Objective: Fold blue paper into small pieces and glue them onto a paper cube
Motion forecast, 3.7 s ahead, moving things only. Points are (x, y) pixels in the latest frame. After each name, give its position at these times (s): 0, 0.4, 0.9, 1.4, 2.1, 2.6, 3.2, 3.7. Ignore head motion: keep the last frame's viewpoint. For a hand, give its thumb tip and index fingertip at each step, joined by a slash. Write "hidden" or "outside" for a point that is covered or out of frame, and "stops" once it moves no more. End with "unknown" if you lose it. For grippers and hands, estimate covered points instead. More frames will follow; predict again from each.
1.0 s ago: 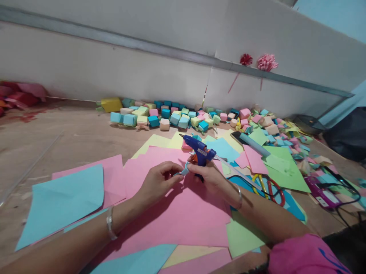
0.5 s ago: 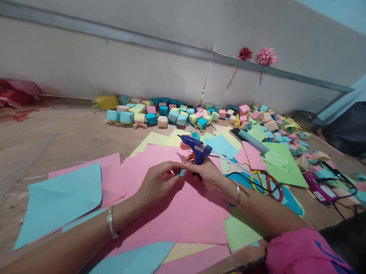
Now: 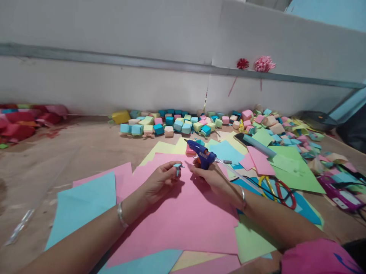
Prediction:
blue hot glue gun: (202, 154) (203, 154) (217, 141) (215, 148) (200, 168) stops
left hand: (178, 168)/(181, 166) (179, 170)/(181, 165) (181, 168)/(178, 162) (178, 169)/(175, 159) (175, 170)/(176, 160) stops
right hand: (190, 167)/(194, 168) (191, 167)/(194, 165) (204, 151)/(205, 155) (207, 152)/(214, 157) (206, 174)/(209, 176) stops

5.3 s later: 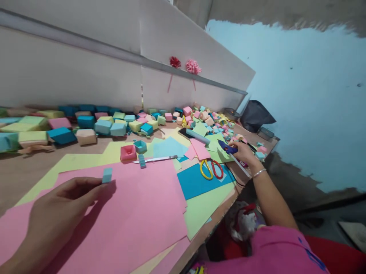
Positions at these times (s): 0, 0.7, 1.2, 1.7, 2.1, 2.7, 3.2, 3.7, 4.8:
blue hot glue gun: (228, 148) (225, 159) stops
small folded blue paper piece: hidden (106, 183) (99, 178) (107, 185) (108, 184) (111, 183) (112, 185) (112, 182) (114, 185)
open light blue paper cube: (140, 146) (144, 150) (146, 153) (142, 173) (138, 179) (135, 181) (135, 182) (132, 179) (133, 180)

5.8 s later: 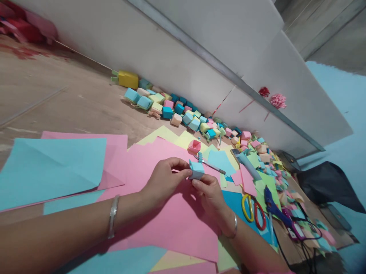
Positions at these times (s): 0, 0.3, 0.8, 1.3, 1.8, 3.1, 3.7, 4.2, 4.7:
small folded blue paper piece: (190, 165) (193, 164) (190, 165) (195, 166) (201, 166) (209, 167) (206, 168) (192, 173) (194, 172)
open light blue paper cube: (197, 170) (198, 170) (196, 172) (203, 166) (204, 164) (209, 165) (206, 166) (200, 173) (201, 176)
left hand: (191, 173)/(191, 171) (192, 171)/(193, 172) (191, 172)/(190, 172) (193, 166)/(191, 169) (182, 159)/(177, 169) (187, 157)/(175, 170) (212, 227)/(208, 232) (201, 182)/(191, 172) (201, 184)/(190, 176)
right hand: (192, 182)/(190, 177) (194, 180)/(191, 177) (192, 184)/(189, 187) (201, 175)/(199, 175) (208, 166)/(206, 173) (216, 160)/(211, 170) (214, 164)/(209, 170) (201, 184)/(196, 184) (202, 184)/(195, 187)

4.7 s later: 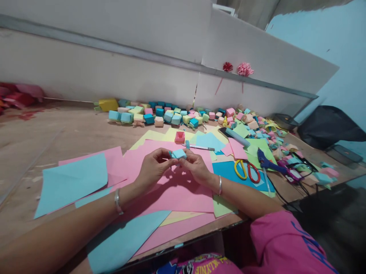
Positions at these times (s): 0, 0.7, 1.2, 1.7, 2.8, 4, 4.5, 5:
blue hot glue gun: (266, 163) (266, 163) (266, 163) (266, 163) (266, 163) (267, 161) (276, 158) hidden
open light blue paper cube: (178, 155) (178, 153) (178, 153) hidden (171, 154) (167, 149) (166, 153) (167, 153)
right hand: (179, 160)/(176, 164) (177, 164)/(173, 160) (179, 161)/(175, 163) (180, 165)/(179, 146) (192, 145)/(187, 140) (278, 168)/(274, 162) (285, 165)/(285, 159) unknown

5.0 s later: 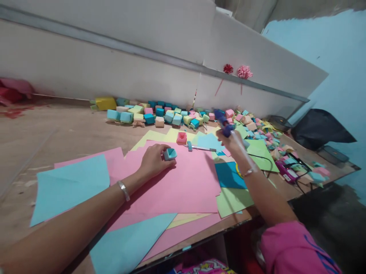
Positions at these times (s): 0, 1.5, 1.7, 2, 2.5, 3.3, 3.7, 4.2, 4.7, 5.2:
blue hot glue gun: hidden (204, 149) (203, 153) (201, 156) (201, 158) (201, 158) (200, 161) (200, 161) stops
small pleated blue paper strip: (189, 146) (173, 151) (174, 150) (171, 150) (172, 150) (172, 150) (172, 150) (172, 150) (171, 150) (174, 152)
left hand: (176, 161)/(170, 152) (177, 153)/(175, 150) stops

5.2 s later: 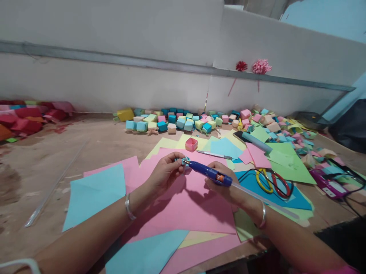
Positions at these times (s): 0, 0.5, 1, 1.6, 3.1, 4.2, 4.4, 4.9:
blue hot glue gun: (211, 174) (292, 144) (295, 164) (296, 168) stops
small pleated blue paper strip: (185, 161) (191, 161) (195, 165) (183, 154) hidden (196, 166) (195, 167) (193, 163)
left hand: (187, 160)/(184, 160) (194, 166)/(188, 161) (196, 170)/(189, 165) (188, 163)/(181, 160) (191, 171)/(191, 157) (191, 176)/(190, 156) (191, 175)/(190, 156) (185, 172)/(189, 161)
right hand: (208, 180)/(208, 180) (283, 153)/(290, 149) (301, 163)/(295, 154) (186, 155)/(188, 154) (193, 162)/(193, 167) (197, 164)/(192, 151) (194, 165)/(191, 152) (191, 165)/(188, 156)

